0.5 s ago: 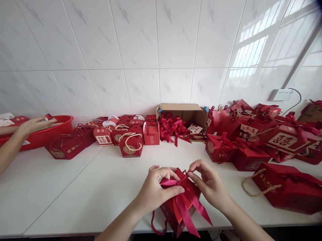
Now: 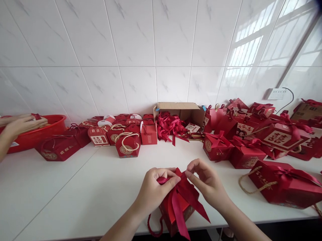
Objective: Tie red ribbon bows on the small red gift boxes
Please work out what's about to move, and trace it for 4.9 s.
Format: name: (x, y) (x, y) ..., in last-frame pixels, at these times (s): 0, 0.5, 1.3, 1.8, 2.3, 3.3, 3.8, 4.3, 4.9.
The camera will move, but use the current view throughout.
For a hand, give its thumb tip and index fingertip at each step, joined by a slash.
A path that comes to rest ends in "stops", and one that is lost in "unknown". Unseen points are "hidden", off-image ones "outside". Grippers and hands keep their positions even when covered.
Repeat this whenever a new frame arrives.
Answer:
red gift box with red cord handles: (177, 204) (180, 203) (181, 205) (181, 204) (256, 135) (249, 141) stops
red satin ribbon: (179, 187) (182, 187) (184, 191) (181, 186) (270, 118) (258, 124) hidden hidden hidden
red gift box with gold rope handles: (128, 145) (128, 145) (128, 145) (128, 145) (128, 145) (131, 145) (138, 146) (148, 152) (155, 158)
left hand: (180, 177)/(168, 187) (184, 187)/(173, 189) (184, 185)/(172, 193) (183, 182)/(178, 179) (156, 181)/(153, 173) (135, 152)/(129, 140) (142, 155)/(141, 144) (141, 150)/(139, 149) (144, 150)/(142, 145)
right hand: (188, 172)/(190, 174) (195, 171)/(202, 176) (192, 170)/(201, 175) (204, 239)/(185, 171) (247, 140)/(268, 126) (169, 169)/(166, 149) (145, 137)/(148, 134) (161, 151)/(155, 140) (173, 145)/(173, 143)

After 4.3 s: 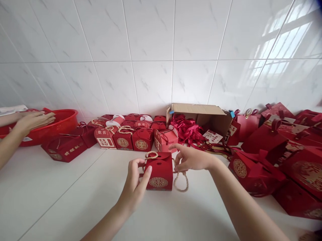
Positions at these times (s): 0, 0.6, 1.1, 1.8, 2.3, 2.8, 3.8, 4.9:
red gift box with gold rope handles: (159, 172) (167, 180) (169, 182) (169, 184) (171, 189) (171, 189) (179, 192) (184, 202)
red satin ribbon: hidden (194, 149) (209, 128) (256, 223) (211, 192) (210, 191) (205, 184) (182, 189)
left hand: (149, 167)/(147, 163) (154, 166)/(150, 155) (160, 177)/(155, 156) (155, 170)/(157, 158) (158, 180)/(164, 167) (169, 174)/(172, 167) (170, 149)/(170, 155) (160, 191)/(156, 187)
right hand: (176, 171)/(168, 151) (189, 157)/(188, 153) (223, 118)/(220, 123) (218, 139)/(230, 161) (176, 171)/(191, 184) (179, 174)/(192, 180) (173, 159)/(173, 165) (171, 183)/(181, 187)

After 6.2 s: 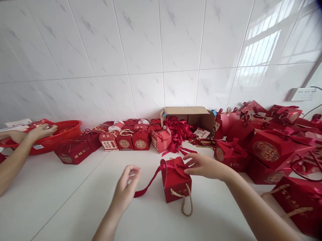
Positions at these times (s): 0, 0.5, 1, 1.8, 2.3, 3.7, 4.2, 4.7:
red gift box with gold rope handles: (176, 179) (179, 190) stops
red satin ribbon: (160, 170) (183, 173) (186, 175) (184, 172) (184, 173) (186, 167) (180, 156) (177, 154)
left hand: (139, 170)/(138, 172) (164, 173)/(158, 184) (160, 176)/(157, 175) (148, 176)/(150, 167) (138, 179)/(141, 171) (169, 121)/(174, 127) (183, 137)/(173, 147) (166, 144)/(163, 152)
right hand: (186, 172)/(183, 161) (199, 173)/(203, 180) (197, 172)/(200, 174) (206, 175)/(204, 164) (210, 168)/(211, 173) (193, 120)/(189, 127) (185, 135)/(180, 137) (187, 146)/(183, 151)

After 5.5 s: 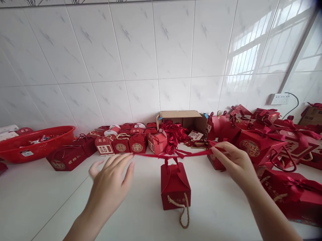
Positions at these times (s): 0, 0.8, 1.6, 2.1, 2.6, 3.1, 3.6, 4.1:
red satin ribbon: (171, 157) (174, 174) (177, 176) (184, 169) (181, 168) (173, 169) (170, 168) (174, 168)
left hand: (134, 164)/(137, 159) (165, 175)/(162, 170) (171, 179)/(156, 179) (178, 177)/(171, 160) (174, 163)/(172, 152) (166, 166)/(163, 174) (175, 156)/(175, 169) (173, 169)/(173, 170)
right hand: (213, 149)/(211, 152) (181, 172)/(187, 175) (188, 172)/(196, 177) (197, 161)/(197, 174) (183, 170)/(178, 167) (180, 167)/(178, 173) (174, 176)/(171, 178) (176, 168)/(178, 172)

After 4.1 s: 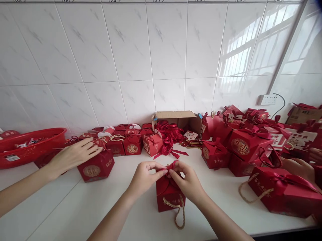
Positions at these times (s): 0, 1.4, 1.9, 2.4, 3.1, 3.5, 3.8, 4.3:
red gift box with gold rope handles: (171, 191) (168, 195) (167, 198) (167, 198) (168, 198) stops
red satin ribbon: (169, 169) (168, 175) (167, 177) (162, 181) (164, 183) (167, 180) (169, 180) (171, 180)
left hand: (167, 170)/(168, 172) (165, 175)/(167, 174) (161, 176)/(165, 179) (153, 171)/(159, 173) (163, 171)/(163, 177) (167, 172)/(162, 180) (171, 174)/(163, 180) (168, 183)/(166, 178)
right hand: (170, 170)/(172, 173) (171, 174)/(168, 179) (169, 170)/(168, 166) (171, 186)/(159, 189) (172, 183)/(161, 191) (175, 178)/(165, 191) (176, 174)/(171, 183) (178, 169)/(183, 171)

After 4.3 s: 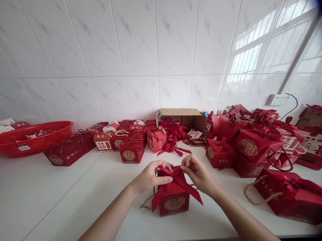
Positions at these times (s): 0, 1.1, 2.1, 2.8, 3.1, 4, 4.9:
red gift box with gold rope handles: (174, 194) (174, 197) (184, 183) (228, 141) stops
red satin ribbon: (175, 177) (174, 180) (187, 169) (230, 130) stops
red gift box with rounded flaps: (156, 140) (156, 140) (156, 140) (156, 140) (156, 140) hidden (163, 172)
red satin ribbon: hidden hidden hidden (178, 151) (178, 151) (189, 152) (206, 138)
left hand: (173, 180)/(171, 175) (177, 182)/(161, 181) (143, 198)/(136, 184) (146, 209)/(146, 193) (141, 203)/(141, 196) unknown
right hand: (183, 166)/(188, 169) (184, 171)/(198, 174) (191, 194)/(198, 160) (214, 146)/(231, 132) (183, 167)/(177, 157) (191, 157)/(191, 159) (220, 137)/(218, 139)

